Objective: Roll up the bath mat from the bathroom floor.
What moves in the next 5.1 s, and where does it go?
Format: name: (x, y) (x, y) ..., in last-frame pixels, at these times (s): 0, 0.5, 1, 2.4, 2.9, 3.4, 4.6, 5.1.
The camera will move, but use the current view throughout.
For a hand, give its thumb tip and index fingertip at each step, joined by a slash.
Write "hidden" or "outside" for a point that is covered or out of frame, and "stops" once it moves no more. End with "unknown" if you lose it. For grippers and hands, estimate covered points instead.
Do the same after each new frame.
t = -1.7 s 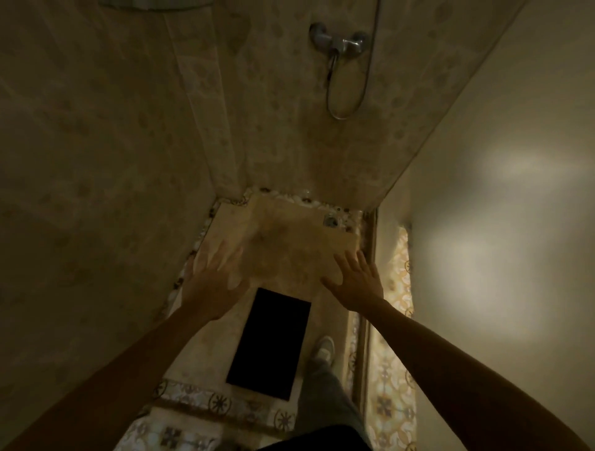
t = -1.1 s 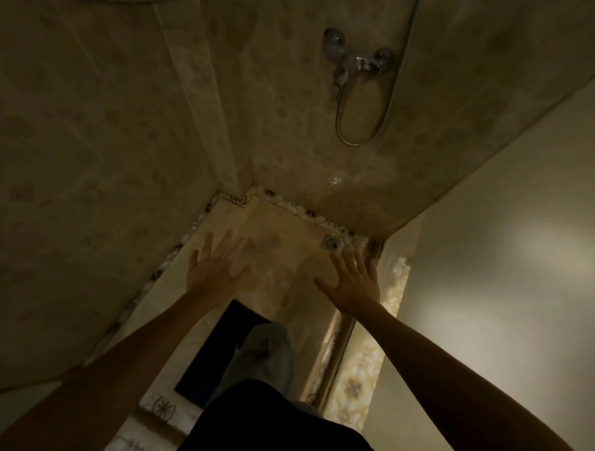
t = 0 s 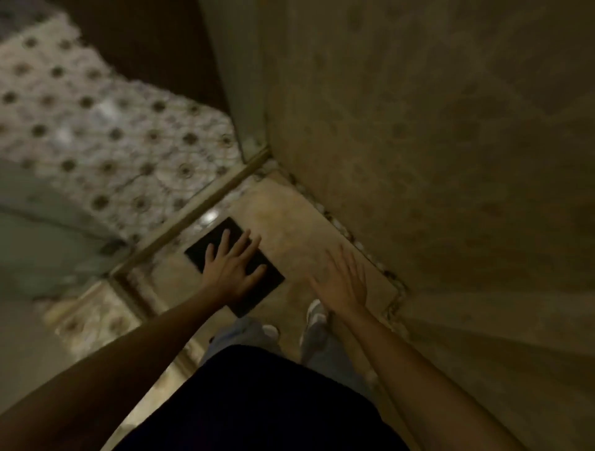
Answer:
black rubber bath mat: (244, 272) (244, 272) (244, 272) (230, 261) (231, 260) (228, 259) (225, 254) (226, 253)
left hand: (267, 263)/(258, 233) (217, 312)/(188, 292) (228, 313)/(211, 294) (244, 293)/(243, 284) (247, 297)/(244, 283) (241, 292)/(241, 281) (237, 279)/(230, 264) (235, 272)/(228, 260)
right hand: (308, 272)/(326, 248) (267, 284)/(270, 254) (252, 296)/(248, 266) (258, 280)/(258, 275) (262, 282)/(259, 275) (258, 274)/(252, 271) (247, 266)/(244, 261) (245, 262)/(241, 257)

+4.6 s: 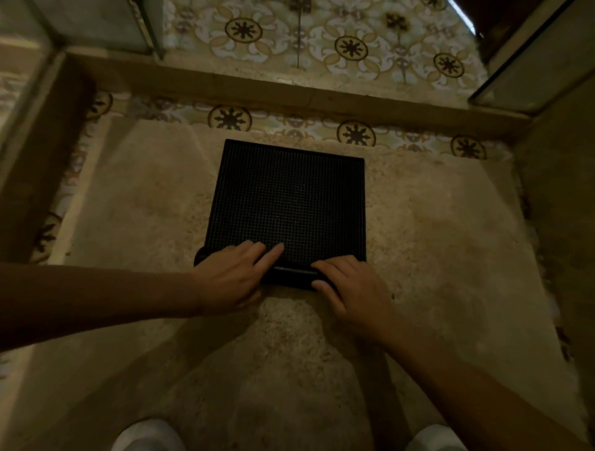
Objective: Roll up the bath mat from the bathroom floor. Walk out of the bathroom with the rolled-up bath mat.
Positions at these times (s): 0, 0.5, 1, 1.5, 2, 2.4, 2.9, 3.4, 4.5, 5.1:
black rubber bath mat: (288, 216) (291, 214) (292, 208) (295, 200) (295, 192) (296, 190) (298, 177) (297, 166) (300, 144) (332, 147)
left hand: (270, 287)/(286, 239) (279, 269)/(289, 227) (276, 256)/(276, 222) (287, 227)/(285, 206) (289, 224)/(280, 193) (292, 205)/(281, 180) (298, 183)/(291, 162) (293, 182)/(293, 140) (279, 156)/(291, 123) (295, 149)/(316, 111)
right hand: (317, 280)/(317, 265) (317, 267)/(319, 248) (315, 225)/(321, 233) (318, 216)/(324, 220) (326, 204)/(328, 199) (320, 175)/(324, 190) (321, 174)/(324, 169) (312, 131)/(317, 143) (315, 160)/(314, 127) (368, 168)/(363, 129)

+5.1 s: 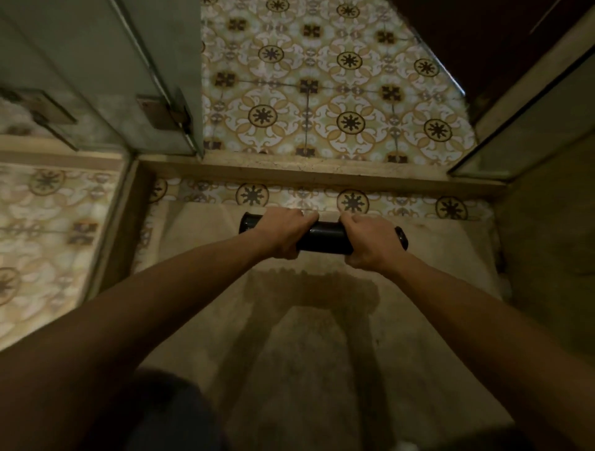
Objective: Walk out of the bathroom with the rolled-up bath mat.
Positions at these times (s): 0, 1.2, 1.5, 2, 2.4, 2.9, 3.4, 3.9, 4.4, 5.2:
black rubber bath mat: (324, 237) hidden hidden hidden hidden hidden outside outside outside outside

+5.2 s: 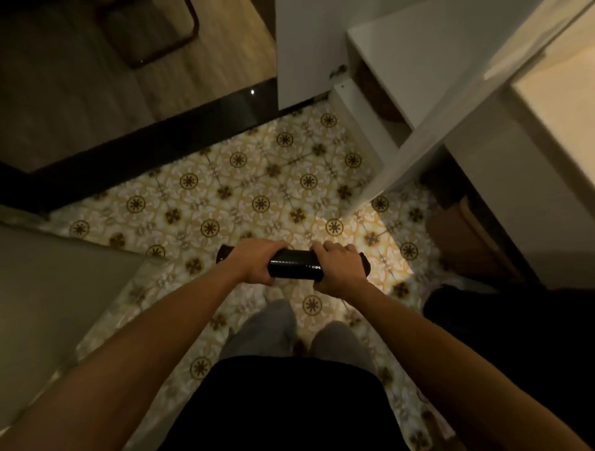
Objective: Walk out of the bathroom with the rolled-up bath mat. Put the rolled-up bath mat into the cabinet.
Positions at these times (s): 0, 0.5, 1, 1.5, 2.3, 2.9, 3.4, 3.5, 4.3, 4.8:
black rubber bath mat: (294, 264) (304, 145) (315, 86) (331, 94) (359, 103) stops
left hand: (276, 283)/(286, 256) (285, 148)/(295, 135) (298, 85)/(309, 78) (313, 82)/(327, 79) (346, 93)/(358, 89) (344, 101)/(359, 87) (346, 94)/(361, 87) (345, 97)/(361, 88) (345, 91)/(362, 87) (344, 97)/(363, 84)
right hand: (316, 284)/(315, 253) (319, 165)/(324, 139) (330, 105)/(337, 93) (334, 113)/(347, 106) (361, 119)/(372, 108) (359, 118)/(374, 105) (362, 117)/(374, 104) stops

